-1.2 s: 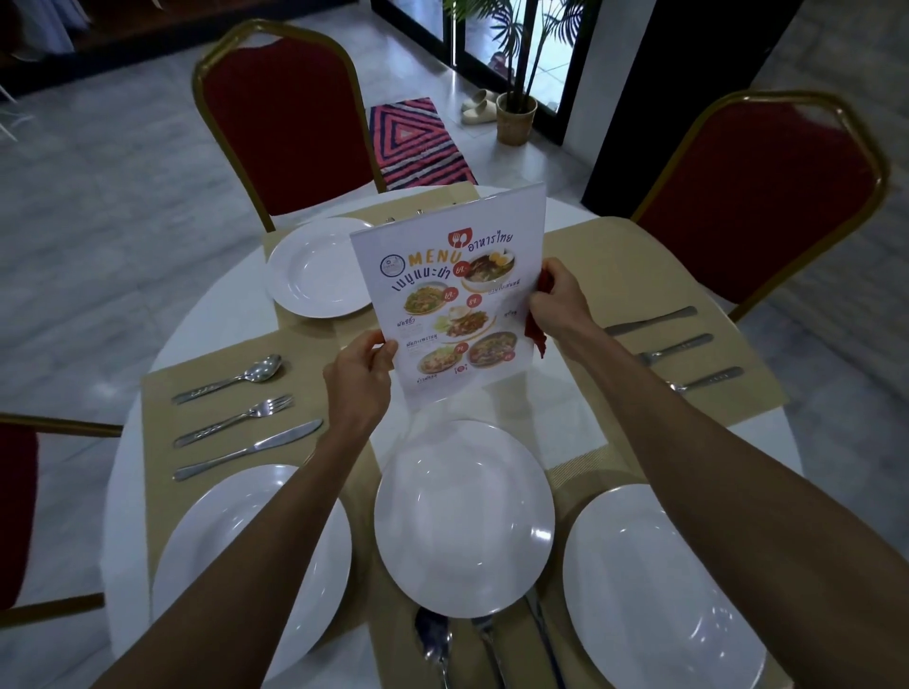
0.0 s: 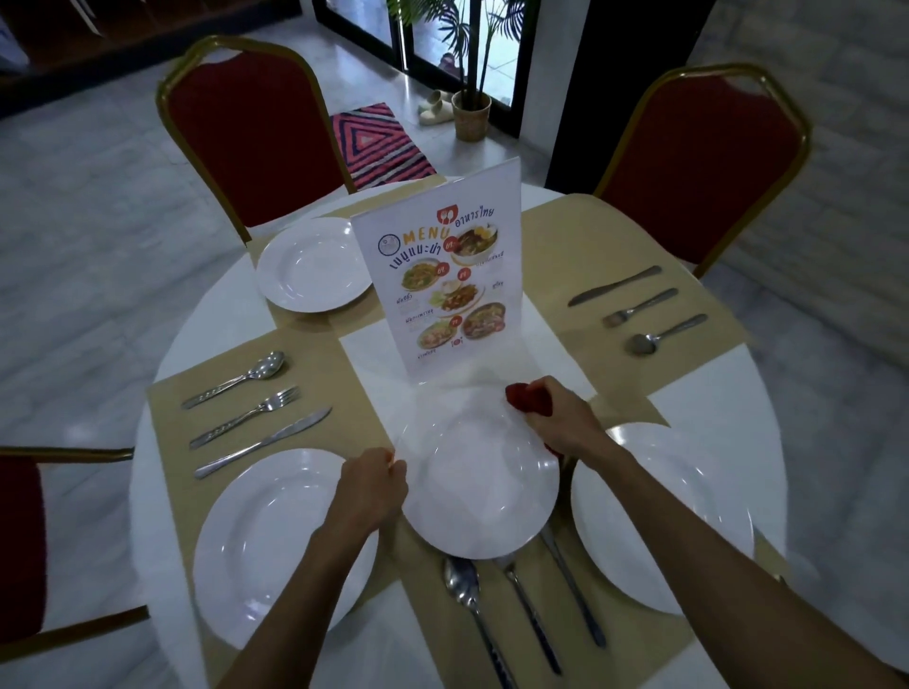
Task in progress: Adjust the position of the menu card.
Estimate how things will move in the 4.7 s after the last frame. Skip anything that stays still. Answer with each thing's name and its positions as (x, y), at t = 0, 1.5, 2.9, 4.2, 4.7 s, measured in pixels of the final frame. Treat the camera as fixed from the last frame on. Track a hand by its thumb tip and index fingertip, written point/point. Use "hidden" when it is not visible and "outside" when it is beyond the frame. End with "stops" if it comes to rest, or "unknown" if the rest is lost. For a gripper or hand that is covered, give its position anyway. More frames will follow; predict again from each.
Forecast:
white plate: (476, 470) (608, 238) (592, 218) (570, 247) (570, 247)
red cloth: (528, 399) (674, 208) (658, 183) outside outside
left hand: (397, 458)/(395, 480) (552, 256)/(539, 233) (575, 248)/(565, 239) outside/(361, 657) outside/(381, 658)
right hand: (520, 411)/(530, 394) (676, 225)/(678, 204) (669, 187)/(667, 160) outside outside/(404, 676)

